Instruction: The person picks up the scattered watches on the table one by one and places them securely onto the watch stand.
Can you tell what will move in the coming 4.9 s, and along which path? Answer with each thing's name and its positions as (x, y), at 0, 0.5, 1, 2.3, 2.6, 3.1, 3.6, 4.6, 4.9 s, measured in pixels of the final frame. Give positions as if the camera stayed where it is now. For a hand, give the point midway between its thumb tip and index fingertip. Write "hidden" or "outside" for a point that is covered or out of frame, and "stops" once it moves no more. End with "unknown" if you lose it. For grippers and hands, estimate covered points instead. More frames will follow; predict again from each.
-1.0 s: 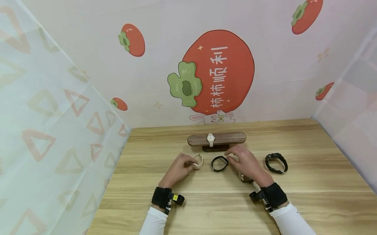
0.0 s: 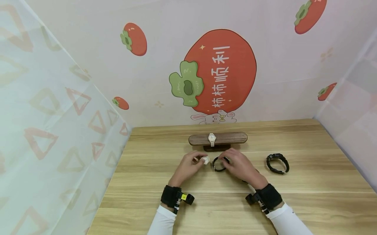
cream-strap watch: (205, 160) (212, 157) (215, 157) (216, 158) (215, 158) (209, 155) (204, 153) (195, 151) (192, 150)
left hand: (203, 159) (209, 158) (211, 158) (214, 159) (213, 158) (206, 156) (202, 154) (193, 151) (190, 150)
right hand: (217, 161) (214, 159) (214, 159) (214, 160) (215, 158) (231, 143) (240, 139) stops

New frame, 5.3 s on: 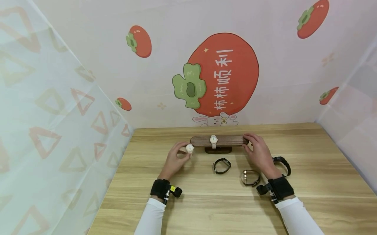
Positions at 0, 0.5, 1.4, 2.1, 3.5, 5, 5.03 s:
cream-strap watch: (190, 149) (188, 145) (191, 142) (191, 142) (195, 141) (200, 141) (200, 141)
left hand: (187, 149) (186, 145) (188, 142) (189, 141) (192, 140) (199, 141) (199, 141)

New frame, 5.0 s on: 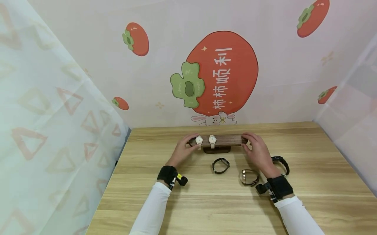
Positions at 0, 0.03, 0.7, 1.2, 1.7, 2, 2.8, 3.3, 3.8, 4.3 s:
left hand: (197, 141) (197, 141) (200, 140) (202, 140) (203, 139) (203, 139) (202, 140) (202, 141) (198, 144) (199, 153)
right hand: (240, 141) (240, 141) (240, 141) (240, 141) (240, 141) (240, 141) (241, 141) (241, 142) (243, 148) (242, 159)

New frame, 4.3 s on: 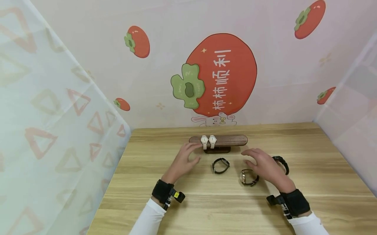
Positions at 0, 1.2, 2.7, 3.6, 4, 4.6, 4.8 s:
brown-strap watch with white dial: (249, 177) (246, 177) (224, 166) (219, 164) (219, 164) stops
left hand: (199, 152) (211, 167) (218, 169) (213, 164) stops
right hand: (241, 159) (240, 173) (228, 166) (223, 167) (222, 166) stops

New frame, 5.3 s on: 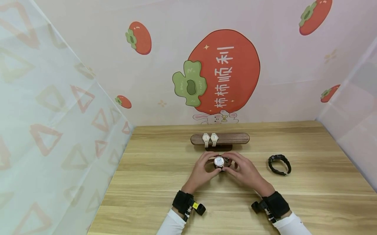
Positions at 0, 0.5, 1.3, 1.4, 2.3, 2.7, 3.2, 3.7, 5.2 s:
brown-strap watch with white dial: (219, 162) (219, 162) (217, 162) (217, 161) (211, 159) (206, 158) (199, 155) (195, 154) (189, 148)
left hand: (217, 162) (217, 162) (215, 162) (215, 162) (209, 160) (204, 158) (197, 155) (193, 154) (188, 148)
right hand: (220, 163) (220, 163) (239, 142) (240, 141) (242, 139) stops

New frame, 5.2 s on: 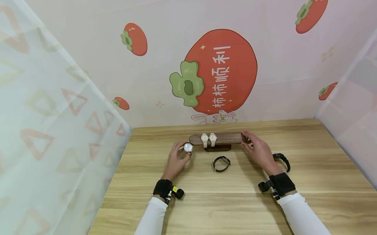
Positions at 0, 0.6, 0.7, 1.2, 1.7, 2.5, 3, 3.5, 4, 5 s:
brown-strap watch with white dial: (188, 148) (187, 145) (187, 144) (188, 142) (189, 141) (191, 140) (192, 140) (193, 140) (195, 139) (196, 140)
left hand: (186, 148) (186, 146) (186, 145) (186, 142) (187, 141) (189, 140) (190, 140) (190, 140) (193, 140) (194, 141)

